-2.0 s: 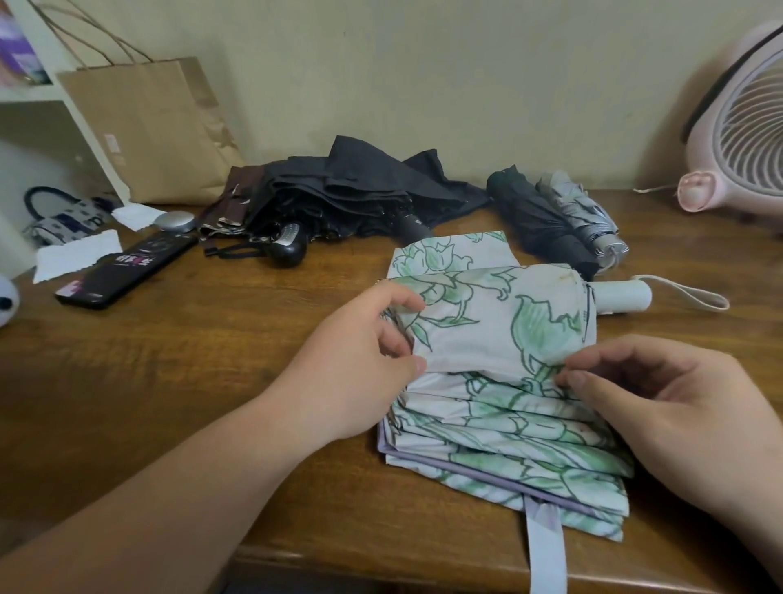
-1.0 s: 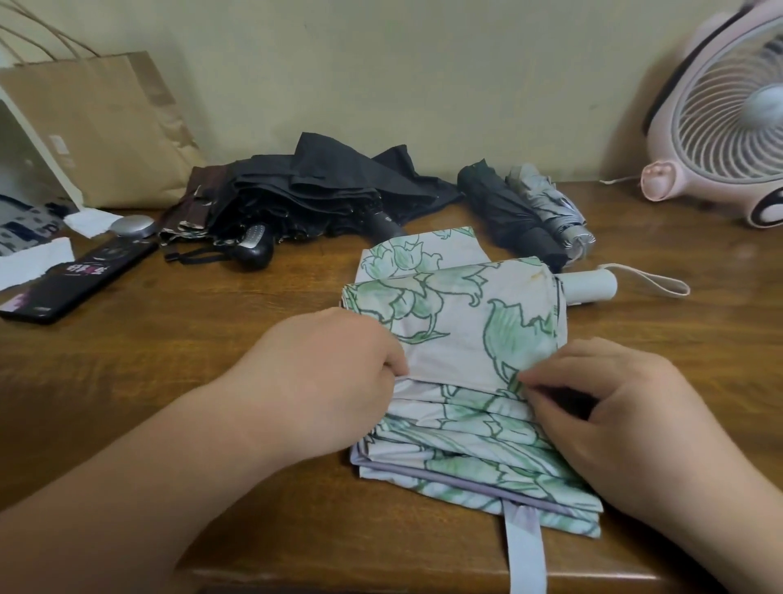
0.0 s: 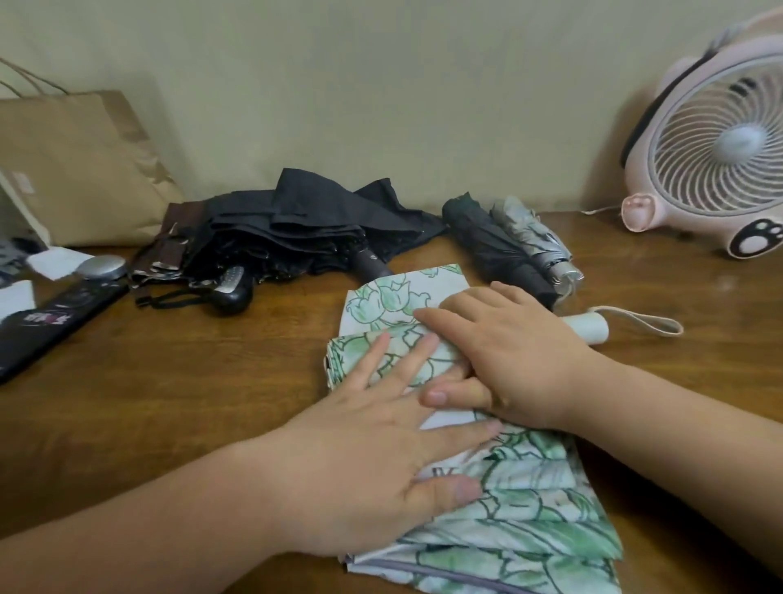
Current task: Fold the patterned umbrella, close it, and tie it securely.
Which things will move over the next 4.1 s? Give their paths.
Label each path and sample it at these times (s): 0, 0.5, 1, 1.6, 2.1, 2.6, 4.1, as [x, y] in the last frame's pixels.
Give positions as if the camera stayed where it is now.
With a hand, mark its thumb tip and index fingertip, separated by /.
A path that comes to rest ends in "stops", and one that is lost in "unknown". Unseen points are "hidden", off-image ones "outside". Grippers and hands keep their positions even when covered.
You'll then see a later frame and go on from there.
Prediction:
white folding umbrella with green floral pattern: [462, 404] [457, 407] [463, 412] [448, 392] [459, 390] [455, 384] [463, 414]
left hand: [492, 473]/[521, 403] [428, 326]/[444, 291] [477, 455]/[479, 314] [479, 454]/[470, 313] [478, 451]/[469, 316] [470, 425]/[468, 318] [383, 392]/[387, 344]
right hand: [421, 384]/[426, 320] [440, 450]/[420, 283] [528, 553]/[489, 345] [418, 264]/[442, 260] [435, 238]/[430, 222] [462, 244]/[473, 245] [521, 388]/[534, 395]

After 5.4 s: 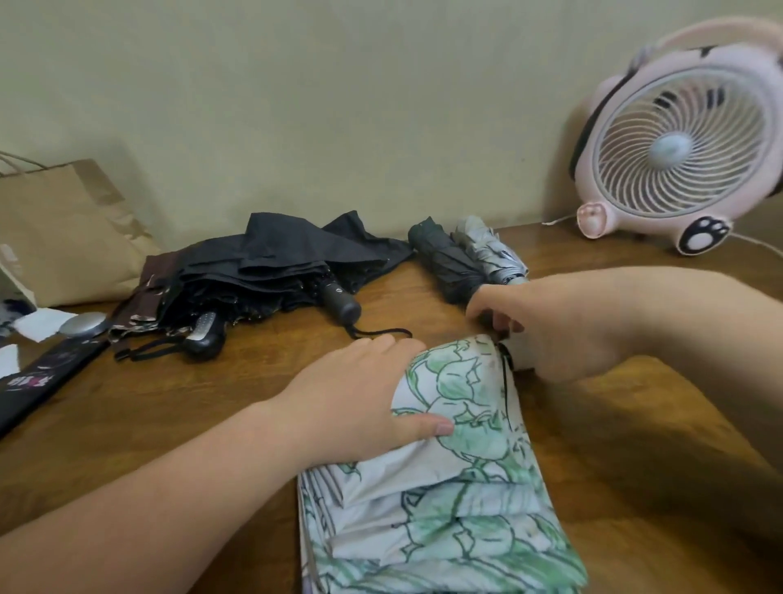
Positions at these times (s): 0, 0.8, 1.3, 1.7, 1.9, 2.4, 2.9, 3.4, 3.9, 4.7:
white folding umbrella with green floral pattern: [428, 429] [407, 368] [353, 360] [372, 343] [360, 357] [361, 425] [378, 317] [381, 324] [369, 325] [368, 321]
left hand: [458, 423]/[434, 342] [420, 368]/[396, 336] [372, 357]/[351, 325] [372, 361]/[338, 308] [364, 383]/[334, 344] [331, 442]/[393, 372] [395, 355]/[354, 279] [391, 357]/[357, 270] [403, 360]/[362, 274] [389, 350]/[373, 284]
right hand: [536, 368]/[464, 323] [524, 322]/[505, 309] [375, 381]/[376, 310] [425, 377]/[411, 357] [378, 399]/[379, 328] [333, 381]/[377, 333] [404, 257]/[384, 244] [352, 293]/[424, 295] [355, 280]/[399, 283] [356, 302]/[400, 308]

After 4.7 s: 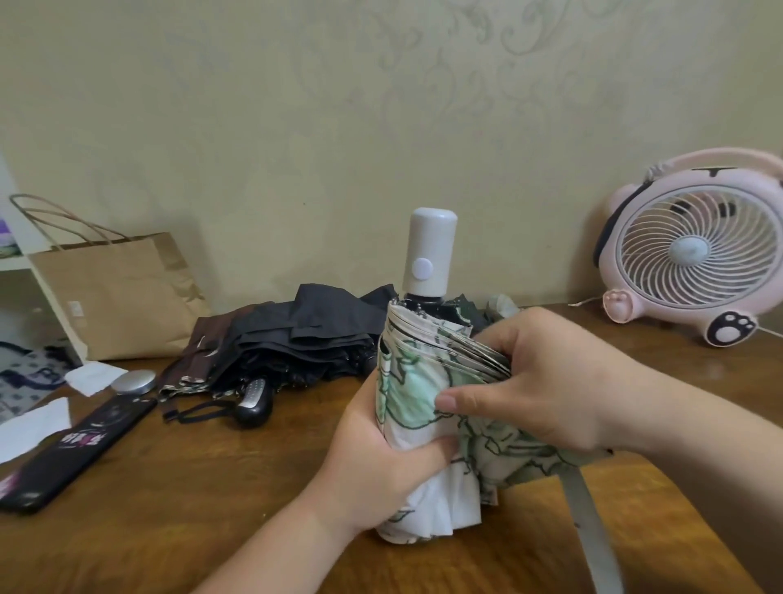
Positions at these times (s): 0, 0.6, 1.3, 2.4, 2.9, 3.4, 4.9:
white folding umbrella with green floral pattern: [434, 410] [419, 429] [397, 440] [442, 436] [437, 442] [446, 443] [477, 458]
left hand: [447, 436]/[432, 370] [411, 452]/[451, 402] [411, 481]/[416, 424] [421, 465]/[407, 415] [401, 504]/[392, 469] [407, 518]/[401, 495] [476, 491]/[457, 469]
right hand: [434, 396]/[473, 404] [491, 295]/[494, 244] [488, 351]/[485, 354] [463, 500]/[459, 474] [464, 493]/[466, 465] [479, 503]/[471, 460] [506, 486]/[501, 459]

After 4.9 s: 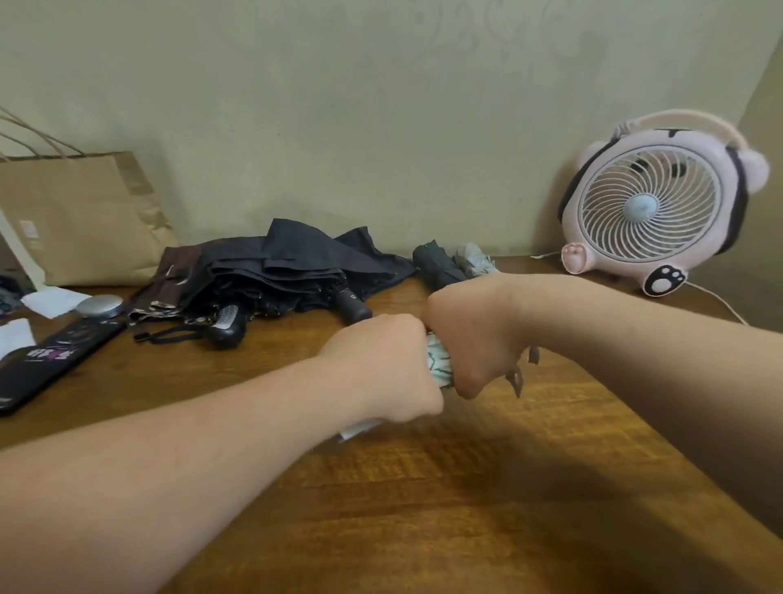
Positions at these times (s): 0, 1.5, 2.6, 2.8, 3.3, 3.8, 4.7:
white folding umbrella with green floral pattern: [434, 365] [390, 319] [394, 363] [389, 335] [386, 354] [384, 366] [401, 398]
left hand: [431, 393]/[416, 375] [390, 329]/[395, 276] [414, 374]/[439, 343] [403, 386]/[434, 306] [416, 358]/[444, 327] [415, 357]/[445, 357] [441, 394]/[450, 408]
right hand: [456, 387]/[454, 365] [385, 321]/[420, 374] [413, 318]/[417, 335] [405, 336]/[407, 333] [401, 326]/[396, 323] [428, 324]/[402, 332] [410, 342]/[424, 320]

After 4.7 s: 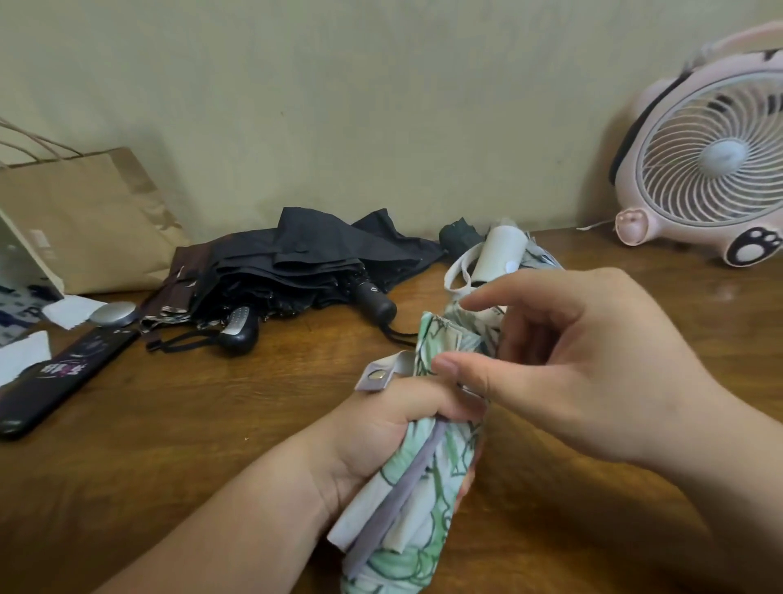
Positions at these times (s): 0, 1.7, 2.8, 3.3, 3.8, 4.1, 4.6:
white folding umbrella with green floral pattern: [434, 423] [376, 422] [401, 394] [401, 381] [395, 378] [391, 375] [397, 365]
left hand: [487, 419]/[498, 434] [393, 472]/[403, 431] [416, 368]/[406, 371] [405, 375]/[413, 377] [408, 361]/[411, 369] [407, 352]/[407, 357] [409, 351]/[418, 354]
right hand: [442, 362]/[460, 325] [417, 416]/[394, 393] [423, 342]/[427, 345] [421, 356]/[416, 352] [420, 360]/[416, 354] [420, 358]/[420, 352] [417, 349]/[410, 345]

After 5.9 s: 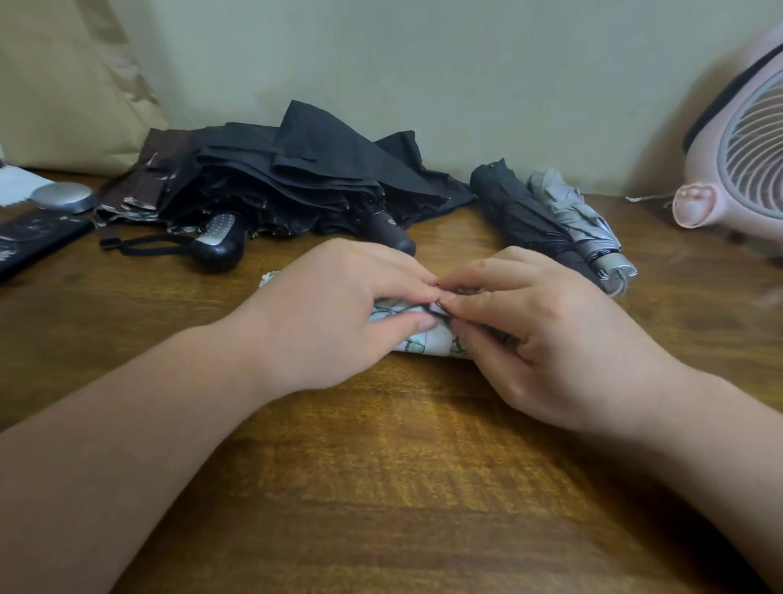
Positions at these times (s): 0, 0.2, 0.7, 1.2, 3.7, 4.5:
white folding umbrella with green floral pattern: [422, 318] [422, 315] [427, 312] [416, 290] [362, 350] [392, 321]
left hand: [432, 316]/[453, 285] [443, 342]/[467, 280] [436, 317]/[453, 274] [371, 276]/[348, 187] [342, 197]/[359, 196] [300, 128]/[282, 168]
right hand: [457, 312]/[434, 303] [457, 313]/[438, 302] [455, 321]/[432, 304] [471, 341]/[465, 275] unknown

